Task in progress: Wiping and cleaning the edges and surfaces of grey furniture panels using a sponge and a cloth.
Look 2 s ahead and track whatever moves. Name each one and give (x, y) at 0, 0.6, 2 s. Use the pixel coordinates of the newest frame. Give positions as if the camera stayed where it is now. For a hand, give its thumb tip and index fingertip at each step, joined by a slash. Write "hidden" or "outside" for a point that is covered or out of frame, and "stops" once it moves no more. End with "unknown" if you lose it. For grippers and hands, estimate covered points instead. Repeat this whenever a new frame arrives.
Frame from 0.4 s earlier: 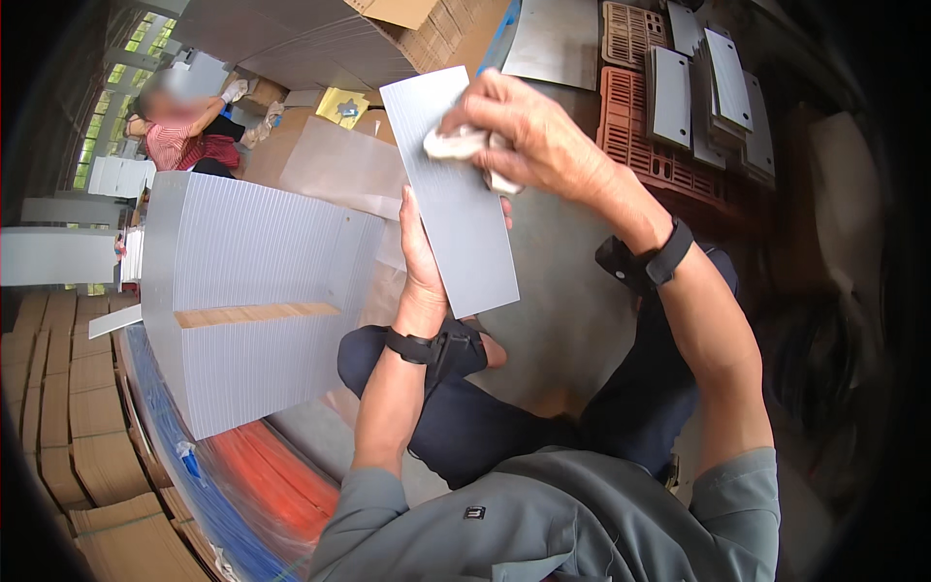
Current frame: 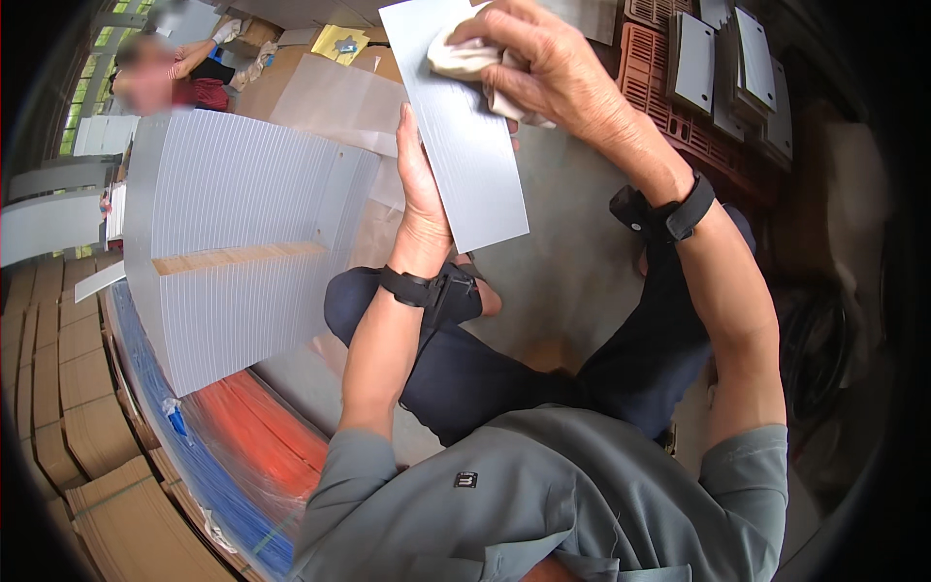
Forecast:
grey furniture panel with two holes: (463, 124) (419, 133) (392, 136)
white cloth: (477, 68) (566, 196) (488, 179)
left hand: (395, 106)/(470, 82) (363, 111)/(394, 106) (345, 146)/(375, 123)
right hand: (483, 79)/(461, 48) (555, 199)/(543, 179) (524, 214)/(493, 205)

